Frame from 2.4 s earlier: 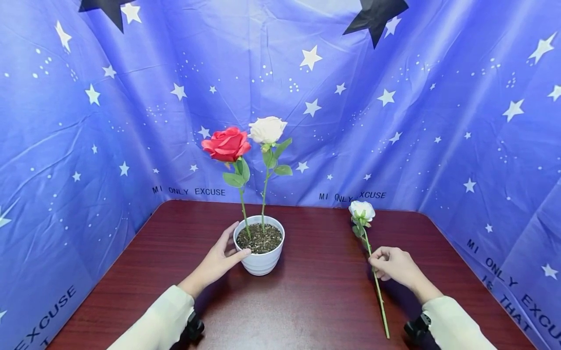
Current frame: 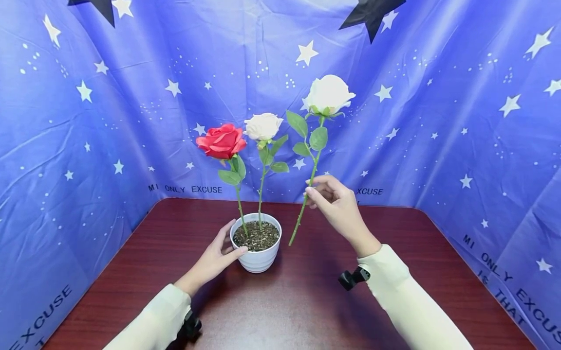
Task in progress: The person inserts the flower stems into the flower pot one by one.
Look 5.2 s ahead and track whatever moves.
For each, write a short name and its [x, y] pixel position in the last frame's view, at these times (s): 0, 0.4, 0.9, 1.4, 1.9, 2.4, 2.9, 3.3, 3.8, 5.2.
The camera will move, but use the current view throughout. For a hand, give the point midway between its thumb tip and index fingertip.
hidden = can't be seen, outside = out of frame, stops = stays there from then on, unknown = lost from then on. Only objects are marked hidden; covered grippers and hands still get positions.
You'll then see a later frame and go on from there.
white rose with leafy stem: [316, 160] [298, 155] [276, 167] [270, 174] [265, 181] [264, 182] [264, 182] [261, 184] stops
right hand: [313, 189] [294, 184] [277, 191] [271, 197] [267, 201] [265, 205] [264, 207] [262, 209] [266, 210] [262, 213]

